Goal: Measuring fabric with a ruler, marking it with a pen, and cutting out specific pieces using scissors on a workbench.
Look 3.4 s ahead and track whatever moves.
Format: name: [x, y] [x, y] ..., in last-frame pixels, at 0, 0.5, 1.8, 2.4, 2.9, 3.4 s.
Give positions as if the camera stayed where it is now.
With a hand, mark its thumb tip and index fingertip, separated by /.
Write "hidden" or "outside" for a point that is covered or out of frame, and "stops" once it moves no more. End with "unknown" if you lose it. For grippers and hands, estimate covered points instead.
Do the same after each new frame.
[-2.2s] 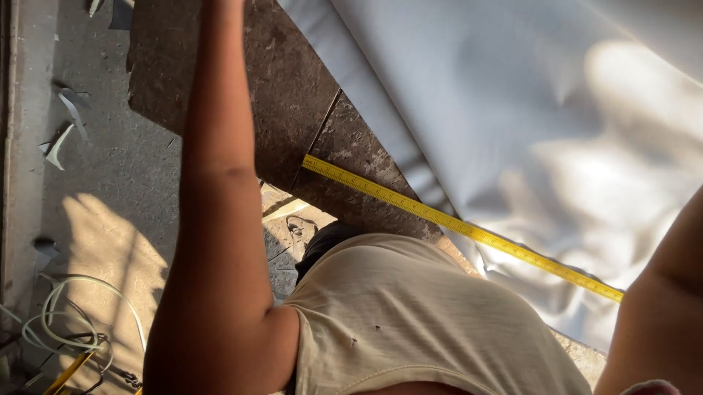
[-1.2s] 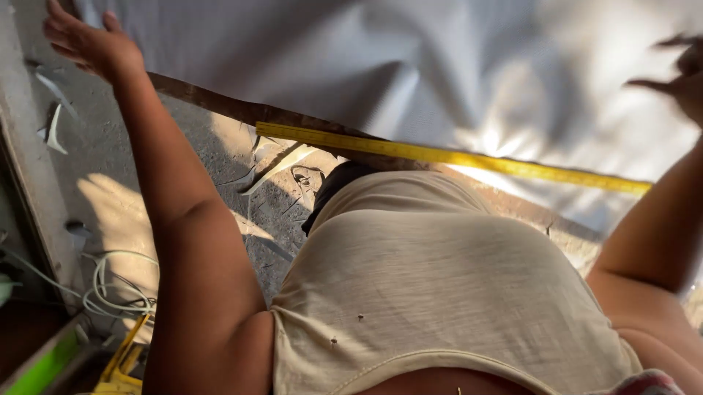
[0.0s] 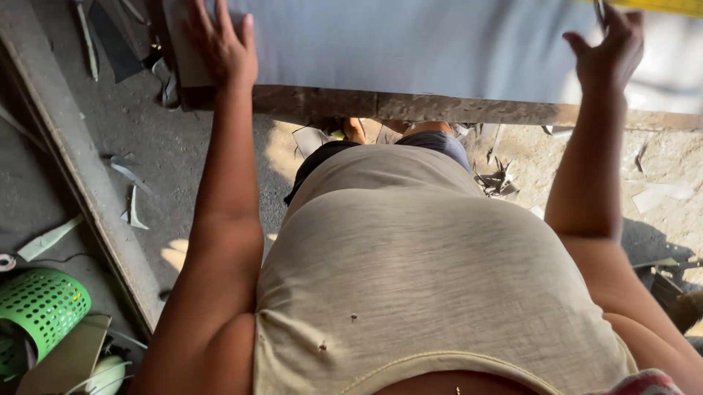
long yellow ruler: [659, 4] [426, 27] [477, 20] [469, 14] outside outside
black pen: [601, 13] [485, 27] hidden [533, 7] [563, 31] outside
left hand: [243, 13]/outside [181, 11]/[173, 9] [193, 6]/outside [197, 4]/outside outside unknown
right hand: [569, 38]/[601, 10] [475, 31]/[474, 12] outside/[539, 7] outside/[501, 8] [536, 16]/[548, 16] outside

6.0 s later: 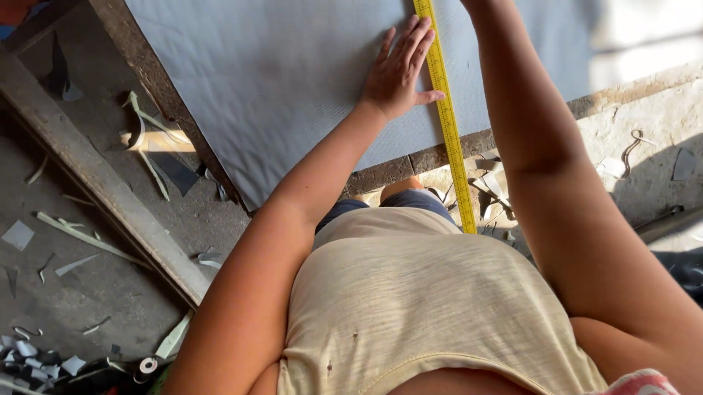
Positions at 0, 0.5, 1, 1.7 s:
long yellow ruler: [447, 121] [457, 119] [462, 129] [444, 51]
left hand: [445, 97]/[431, 30] [455, 92]/[444, 24] [460, 84]/[445, 19] [293, 68]/[224, 68]

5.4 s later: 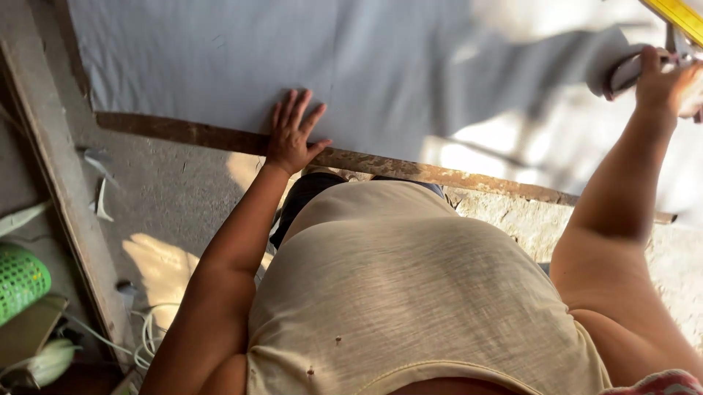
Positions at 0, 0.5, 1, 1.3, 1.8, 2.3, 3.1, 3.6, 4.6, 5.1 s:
large dark-handled scissors: [665, 57] [536, 114] [404, 173] [323, 209] [298, 179] [300, 145] [298, 24] outside outside outside
large light gray fabric sheet: [384, 77] [384, 77] [326, 102] [316, 110] [304, 106] [320, 94] [405, 47] stops
gray fabric panel with black reverse, marked 17: hidden hidden hidden hidden hidden hidden [194, 56] [188, 43] [204, 58] [187, 45]
left hand: [332, 140]/[324, 103] [325, 154]/[333, 122] [309, 119]/[328, 120] [315, 129]/[318, 130] [312, 132]/[311, 140] [317, 139]/[314, 140] [293, 135]/[294, 131] [294, 93]/[295, 61] [311, 106]/[301, 81] [289, 125]/[279, 99]

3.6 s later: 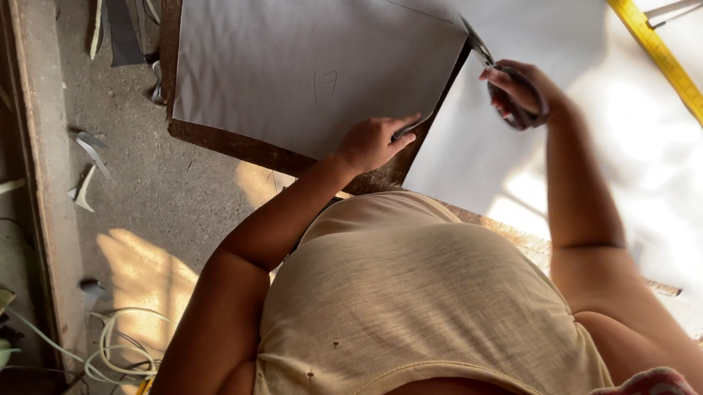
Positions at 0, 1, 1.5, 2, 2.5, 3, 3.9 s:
large dark-handled scissors: [500, 75] [476, 28] outside [452, 48] [496, 96] [532, 135] [517, 145]
gray fabric panel with black reverse, marked 17: [319, 77] [323, 91] [324, 81] [300, 104] [410, 141] [325, 115] [398, 114]
left hand: [414, 142]/[416, 112] [416, 152]/[423, 133] [408, 172]/[415, 151] [395, 221]/[410, 202] [334, 111]/[358, 91] [214, 123]/[192, 144] [392, 115]/[392, 76]
right hand: [486, 69]/[482, 82] [466, 40]/[475, 48] outside unknown

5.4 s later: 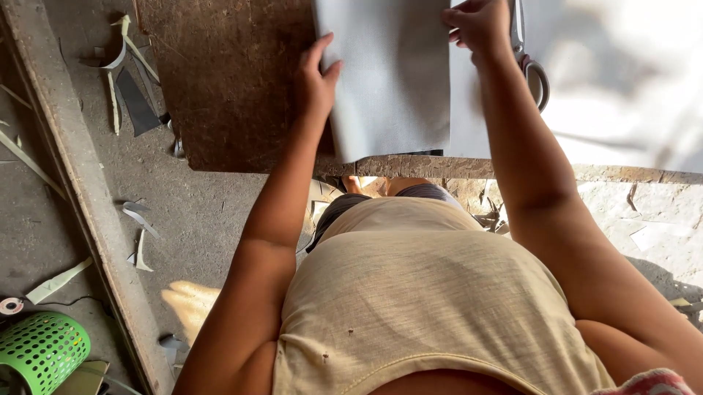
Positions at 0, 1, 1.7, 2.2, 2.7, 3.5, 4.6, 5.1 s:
large dark-handled scissors: [524, 64] [503, 73] [468, 158] [467, 162] [476, 168] [492, 170] hidden hidden
gray fabric panel with black reverse, marked 17: [390, 77] [388, 99] [391, 106] [391, 107] [391, 104] [392, 109] hidden hidden
left hand: [341, 64]/[332, 37] [445, 110]/[454, 84] [431, 125]/[461, 112] [440, 143]/[464, 129] [439, 148]/[462, 140] [431, 158]/[460, 154] [502, 100]/[516, 78] [453, 91]/[443, 68]
right hand: [446, 16]/[448, 20] [500, 84]/[501, 73] [469, 146]/[454, 155] [467, 144]/[445, 165] [466, 159]/[465, 166] [474, 169]/[481, 175] unknown

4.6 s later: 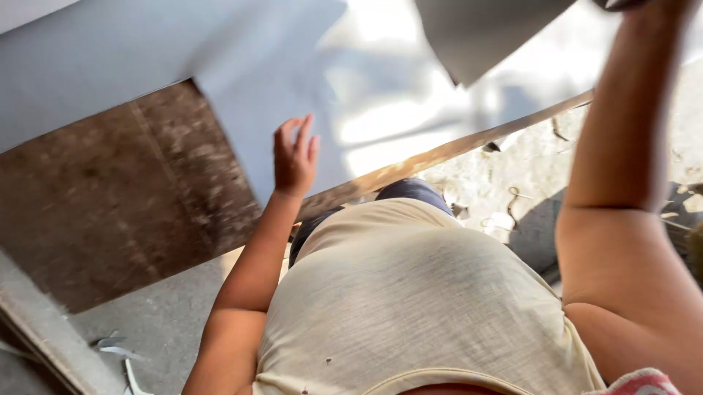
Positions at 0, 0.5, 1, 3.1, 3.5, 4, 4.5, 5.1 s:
long yellow ruler: hidden outside outside [455, 129] [437, 137] [453, 132] stops
black pen: hidden hidden hidden [487, 71] [512, 100] [491, 113] [502, 111] [614, 92]
large light gray fabric sheet: [341, 82] [341, 82] [437, 63] [424, 123] stops
left hand: [314, 135]/[311, 115] [293, 133]/[263, 122] [266, 150]/[235, 148] [268, 193]/[242, 191] stops

